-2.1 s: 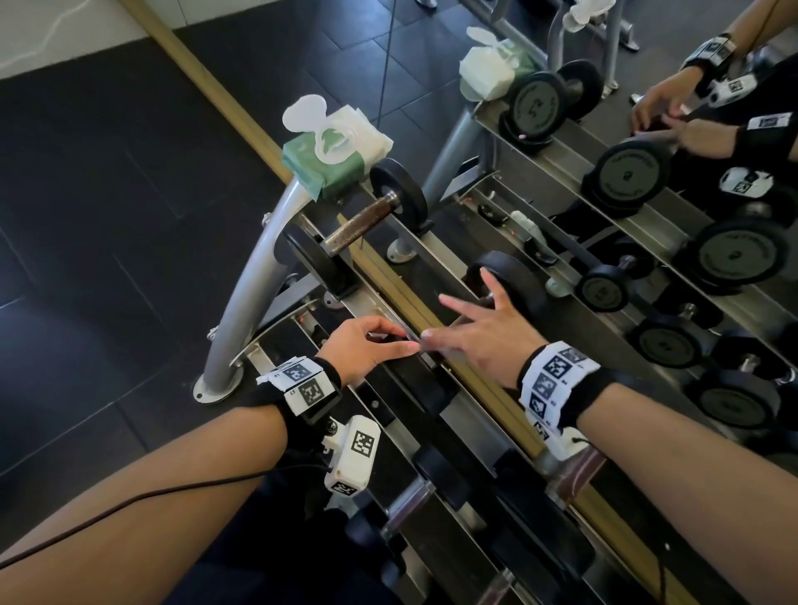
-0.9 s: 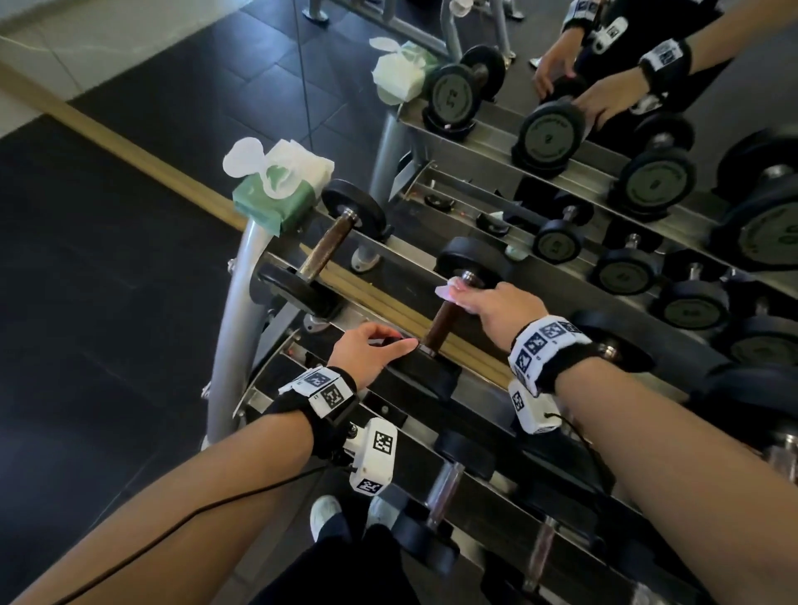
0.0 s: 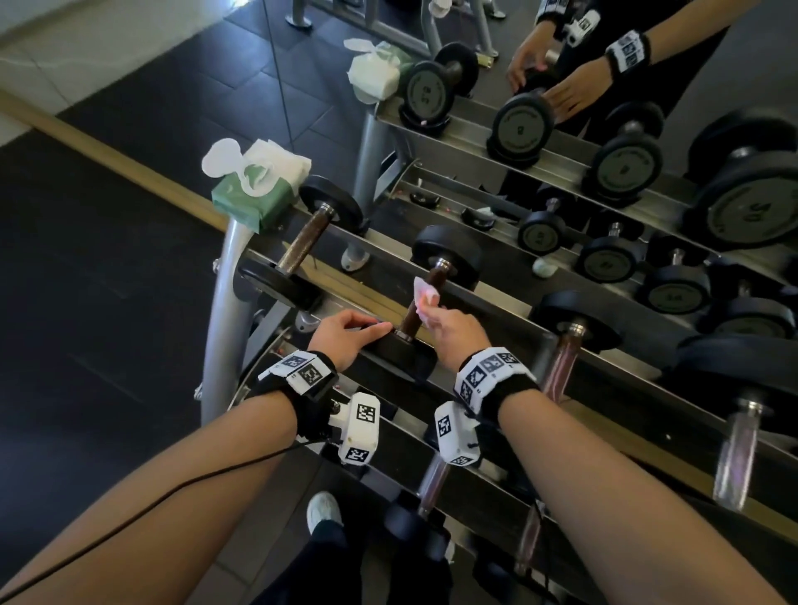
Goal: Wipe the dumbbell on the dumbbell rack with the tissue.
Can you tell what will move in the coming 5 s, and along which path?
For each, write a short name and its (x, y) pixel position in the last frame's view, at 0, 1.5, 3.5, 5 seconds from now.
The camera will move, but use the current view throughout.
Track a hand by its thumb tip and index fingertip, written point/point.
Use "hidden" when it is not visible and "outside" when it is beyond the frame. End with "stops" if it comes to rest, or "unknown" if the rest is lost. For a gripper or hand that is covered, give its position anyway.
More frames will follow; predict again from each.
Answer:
pink-stained white tissue: (425, 297) (545, 341) (561, 370) (576, 375)
left hand: (389, 326)/(378, 325) (523, 396)/(499, 374) (526, 412)/(512, 400) (528, 412)/(511, 403)
right hand: (434, 329)/(415, 309) (561, 343)/(528, 333) (611, 401)/(571, 387) (551, 393)/(569, 363)

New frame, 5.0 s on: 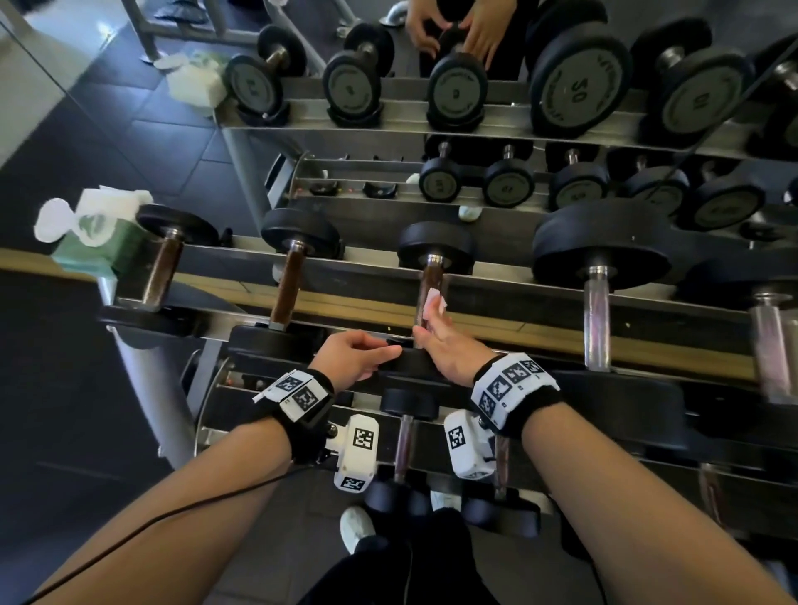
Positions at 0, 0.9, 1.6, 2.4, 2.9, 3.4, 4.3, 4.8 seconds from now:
pink-stained white tissue: (435, 302) (448, 297) (438, 300) (441, 336) (439, 334) (440, 326) (417, 297) (410, 298)
right hand: (414, 327)/(431, 293) (445, 290)/(448, 274) (438, 306)/(428, 312) (434, 329)/(433, 343) (436, 331)/(435, 352) (438, 328)/(435, 337) (431, 296)/(414, 301) (427, 303)/(406, 305)

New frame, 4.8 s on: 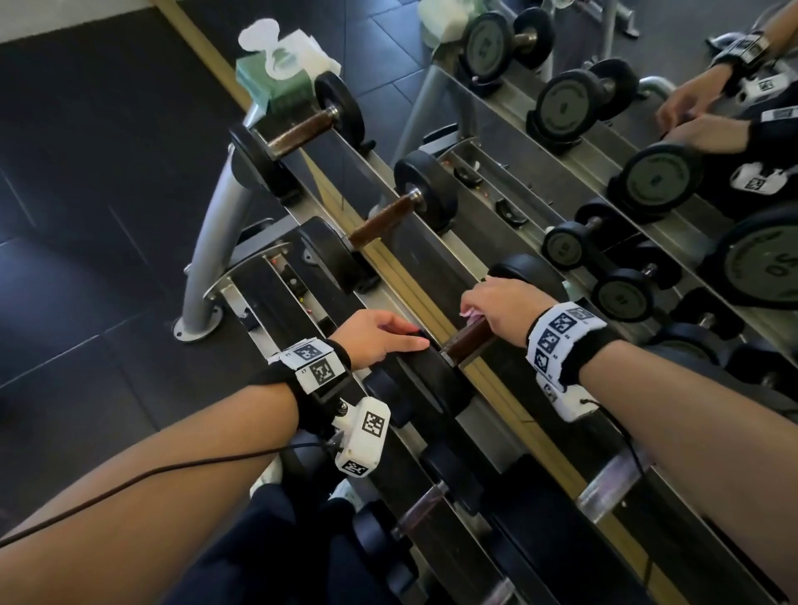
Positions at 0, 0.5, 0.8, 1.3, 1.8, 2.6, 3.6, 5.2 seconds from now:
pink-stained white tissue: (471, 313) (457, 320) (477, 317) (485, 293) (443, 342) (619, 407) (629, 450) (645, 458)
left hand: (424, 342)/(420, 333) (423, 341)/(418, 333) (423, 342)/(418, 333) (423, 342)/(417, 335) (413, 348)/(413, 331) (508, 379)/(508, 336) (583, 495)/(557, 466) (582, 493)/(551, 485)
right hand: (482, 329)/(463, 315) (462, 312)/(448, 321) (487, 332)/(474, 319) (493, 292)/(479, 284) (455, 359)/(438, 344) (630, 385)/(605, 375) (643, 477)/(611, 431) (665, 495)/(625, 442)

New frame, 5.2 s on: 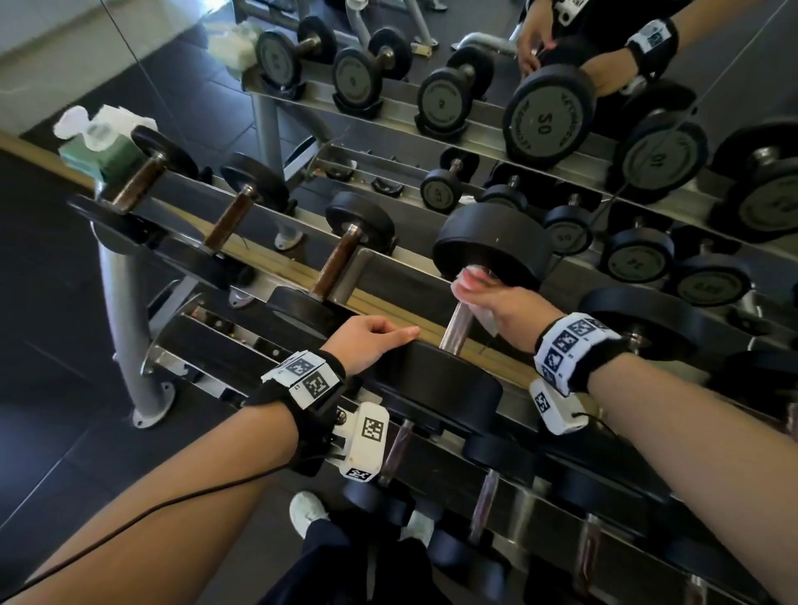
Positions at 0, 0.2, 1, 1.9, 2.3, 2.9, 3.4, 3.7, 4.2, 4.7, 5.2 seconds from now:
pink-stained white tissue: (475, 294) (467, 306) (483, 320) (484, 317) (471, 339) (491, 337) (475, 316) (479, 311) (472, 314) (466, 337) (471, 342)
right hand: (498, 313)/(459, 292) (461, 326)/(449, 315) (482, 309)/(479, 294) (480, 303)/(483, 301) (463, 325)/(469, 321) (501, 322)/(507, 323) (490, 304)/(475, 304) (482, 331)/(471, 303) (463, 349)/(466, 308) (474, 371)/(455, 336) (485, 351)/(468, 340)

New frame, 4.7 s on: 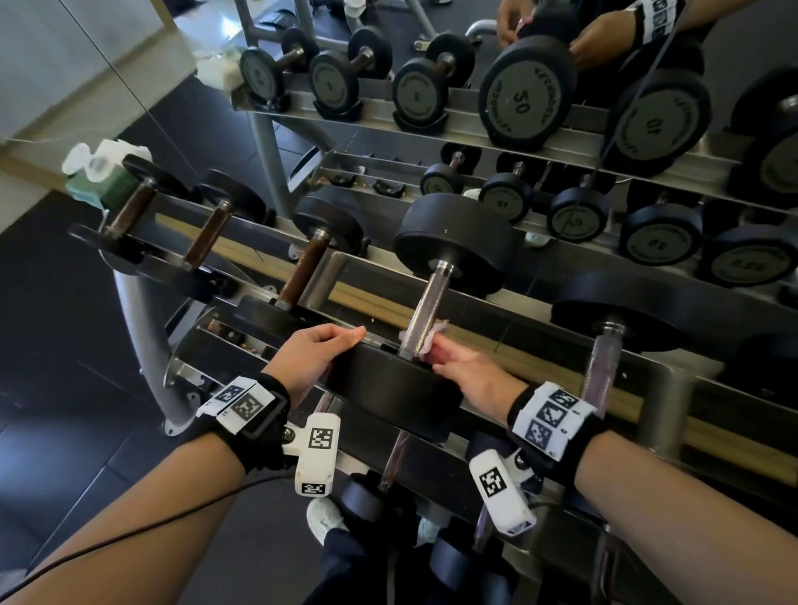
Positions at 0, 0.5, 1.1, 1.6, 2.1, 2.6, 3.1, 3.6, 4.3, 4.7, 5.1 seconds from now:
pink-stained white tissue: (428, 337) (430, 342) (409, 292) (377, 297) (407, 295) (404, 338) (406, 332) (412, 307) (391, 333) (415, 302) (403, 315)
left hand: (361, 331)/(365, 343) (365, 334)/(366, 341) (406, 304)/(410, 302) (378, 297)/(378, 283) (407, 285)/(411, 284) (397, 339)/(403, 335) (409, 328)/(412, 324) (413, 309)/(416, 302) (395, 332)/(401, 332) (423, 295)/(430, 294) (407, 313)/(419, 325)
right hand: (436, 372)/(419, 336) (444, 351)/(429, 339) (426, 274)/(428, 269) (414, 313)/(422, 305) (414, 385)/(411, 361) (413, 386)/(414, 360) (416, 388)/(419, 360) (419, 390)/(422, 360) (416, 385)/(419, 358) (416, 382)/(409, 359) (409, 380)/(412, 360)

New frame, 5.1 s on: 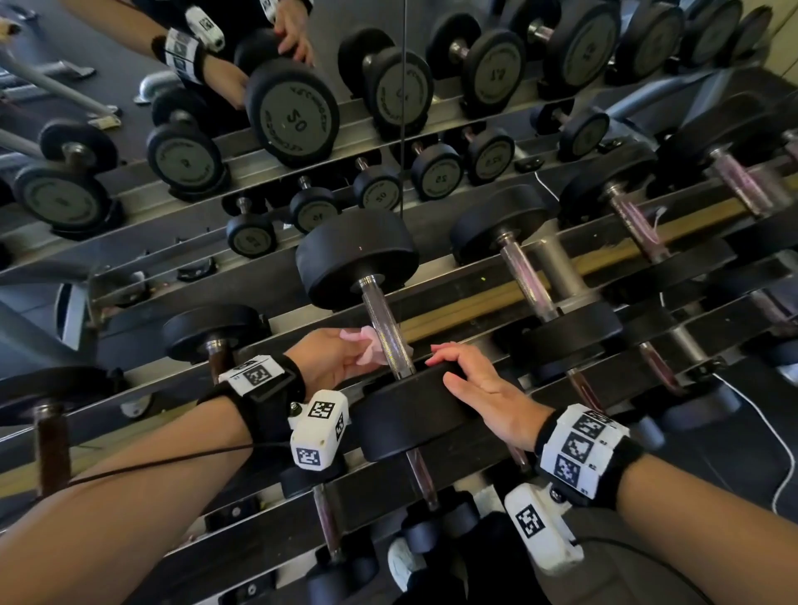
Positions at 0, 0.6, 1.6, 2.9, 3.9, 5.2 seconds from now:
pink-stained white tissue: (367, 346) (372, 357) (514, 265) (540, 258) (544, 281) (536, 290)
left hand: (369, 341)/(388, 341) (373, 364)/(392, 362) (515, 258)/(515, 249) (532, 297)/(554, 271) (537, 290)/(540, 302) (519, 285)/(544, 287)
right hand: (445, 379)/(425, 365) (447, 381)/(428, 366) (583, 306)/(579, 311) (591, 302)/(585, 290) (591, 301)/(586, 285) (593, 304)/(596, 301)

